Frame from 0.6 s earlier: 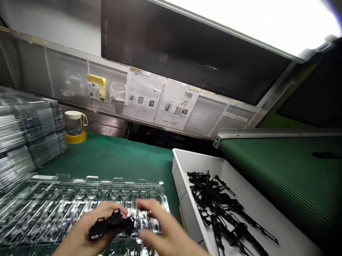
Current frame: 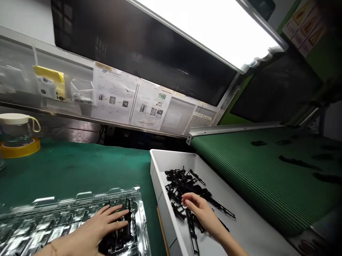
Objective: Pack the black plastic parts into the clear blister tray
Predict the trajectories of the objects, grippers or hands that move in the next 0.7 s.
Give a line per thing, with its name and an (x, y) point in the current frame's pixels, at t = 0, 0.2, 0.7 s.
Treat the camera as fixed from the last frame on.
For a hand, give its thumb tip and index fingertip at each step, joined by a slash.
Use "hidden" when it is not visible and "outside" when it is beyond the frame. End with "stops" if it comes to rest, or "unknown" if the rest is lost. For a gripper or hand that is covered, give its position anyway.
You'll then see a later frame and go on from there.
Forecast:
small bunch of black plastic parts: (118, 231) (118, 227) (125, 222)
left hand: outside/(131, 220) (114, 248)/(123, 223) (130, 235)/(129, 221)
right hand: (185, 197)/(182, 198) (190, 202)/(185, 199) (206, 218)/(202, 213)

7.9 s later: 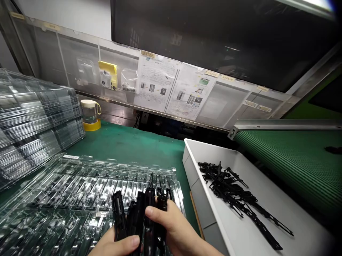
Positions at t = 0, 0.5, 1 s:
right hand: (148, 212)/(144, 206) (157, 199)/(153, 200) (148, 220)/(144, 216)

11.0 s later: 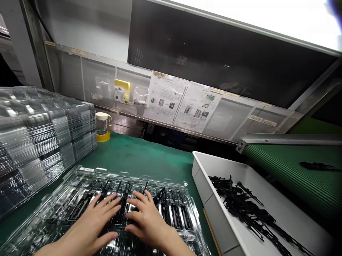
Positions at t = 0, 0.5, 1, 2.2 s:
large bunch of black plastic parts: (116, 203) (119, 202) (118, 209) (117, 211)
left hand: (116, 232)/(123, 208) (129, 221)/(136, 217) (104, 217)/(108, 204) (88, 201)/(93, 194)
right hand: (127, 232)/(126, 220) (157, 222)/(149, 211) (155, 212)/(147, 210) (129, 243)/(127, 219)

